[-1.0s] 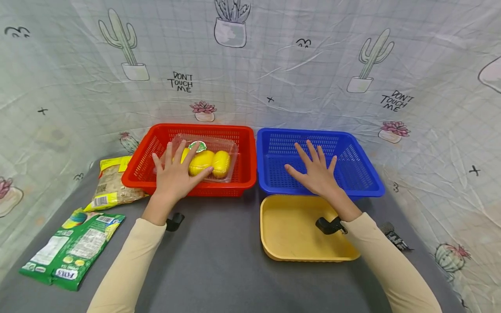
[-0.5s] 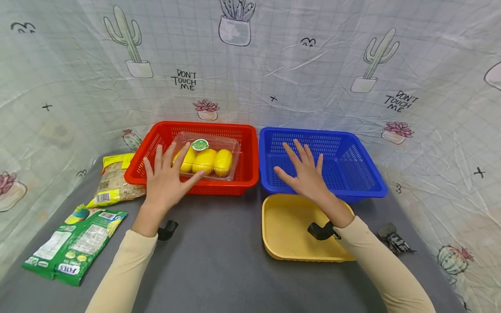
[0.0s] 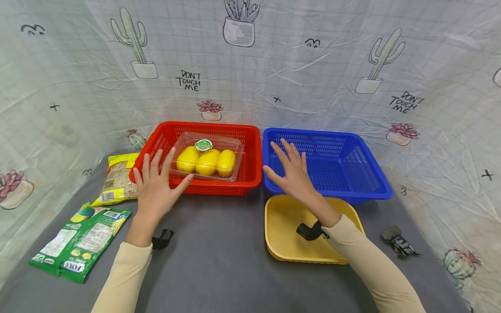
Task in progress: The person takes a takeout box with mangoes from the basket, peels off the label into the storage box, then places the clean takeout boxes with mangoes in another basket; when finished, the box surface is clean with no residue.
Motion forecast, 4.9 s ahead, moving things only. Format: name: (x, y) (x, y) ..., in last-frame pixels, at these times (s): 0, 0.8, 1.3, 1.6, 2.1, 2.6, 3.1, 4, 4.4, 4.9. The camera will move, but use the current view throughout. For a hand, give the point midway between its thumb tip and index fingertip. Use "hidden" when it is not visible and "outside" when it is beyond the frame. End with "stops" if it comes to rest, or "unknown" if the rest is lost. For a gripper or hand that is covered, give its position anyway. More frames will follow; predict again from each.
clear plastic box with three mangoes: (207, 157) (207, 157) (207, 157) (207, 157) (203, 157) (204, 158) (203, 157) (201, 156) (201, 152) (199, 151)
round green and white label: (204, 145) (204, 145) (204, 145) (204, 145) (202, 145) (202, 145) (202, 145) (200, 143) (201, 137) (200, 135)
left hand: (180, 163) (148, 167) (144, 170) stops
right hand: (266, 155) (239, 153) (233, 148) (228, 149) (229, 149) (228, 153) (230, 156) (229, 154) (232, 152) (233, 149)

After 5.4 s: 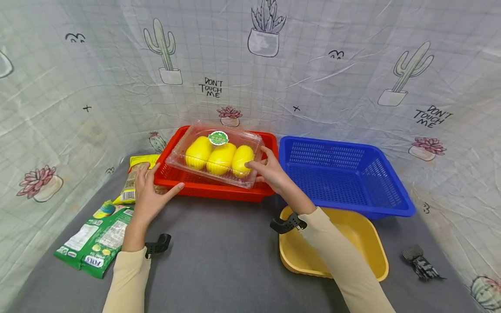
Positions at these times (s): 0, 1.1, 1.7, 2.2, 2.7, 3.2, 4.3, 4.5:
clear plastic box with three mangoes: (216, 155) (220, 155) (219, 160) (217, 167) (209, 179) (209, 194) (208, 233) (209, 235)
round green and white label: (218, 138) (220, 137) (218, 142) (218, 147) (210, 157) (212, 173) (209, 211) (211, 214)
left hand: (166, 174) (178, 169) (179, 173) (174, 182) (163, 195) (161, 213) (161, 248) (163, 251)
right hand: (252, 154) (261, 153) (261, 157) (264, 165) (261, 177) (263, 192) (254, 226) (254, 228)

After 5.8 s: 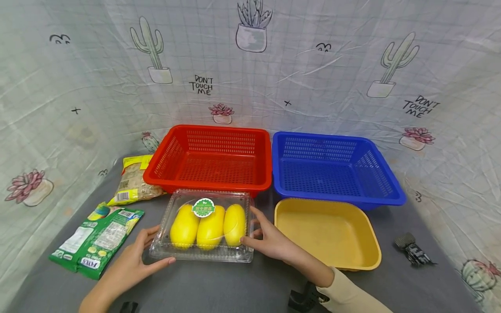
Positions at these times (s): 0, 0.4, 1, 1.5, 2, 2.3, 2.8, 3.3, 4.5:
left hand: (165, 243) (163, 237) (171, 217) (178, 210) (178, 214) stops
right hand: (243, 223) (245, 225) (237, 220) (222, 218) (212, 210) (208, 208) (204, 205) (201, 205) (206, 207)

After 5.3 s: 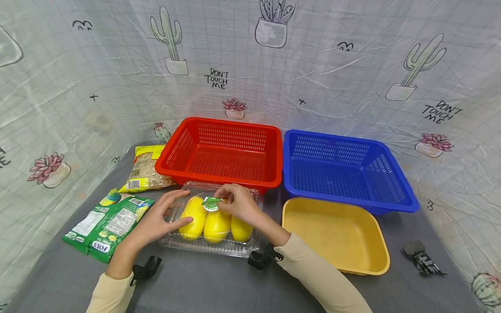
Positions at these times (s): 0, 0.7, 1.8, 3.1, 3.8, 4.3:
round green and white label: (211, 203) (208, 211) (219, 211) (271, 219) (300, 227) (311, 239)
right hand: (214, 203) (214, 206) (226, 208) (277, 216) (305, 226) (316, 237)

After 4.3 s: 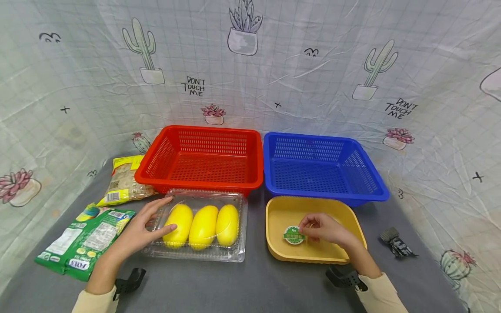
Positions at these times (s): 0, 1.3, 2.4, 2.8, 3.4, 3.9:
clear plastic box with three mangoes: (199, 226) (199, 226) (199, 226) (200, 226) (205, 230) (207, 241)
right hand: (299, 232) (307, 230) (336, 200) (346, 195) stops

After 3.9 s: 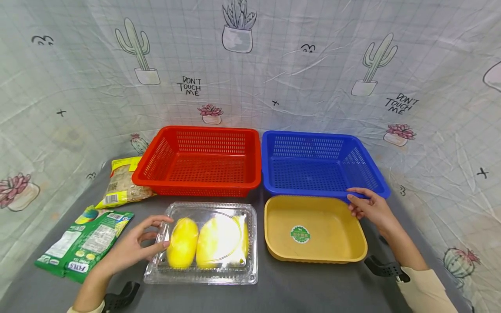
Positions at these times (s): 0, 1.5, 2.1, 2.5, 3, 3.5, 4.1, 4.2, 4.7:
clear plastic box with three mangoes: (205, 242) (215, 206) (235, 189) (248, 178) (264, 167) (277, 156) (291, 149) (294, 149) (310, 152)
left hand: (167, 232) (173, 198) (190, 183) (203, 175) (221, 160) (235, 153) (253, 148) (256, 147) (278, 149)

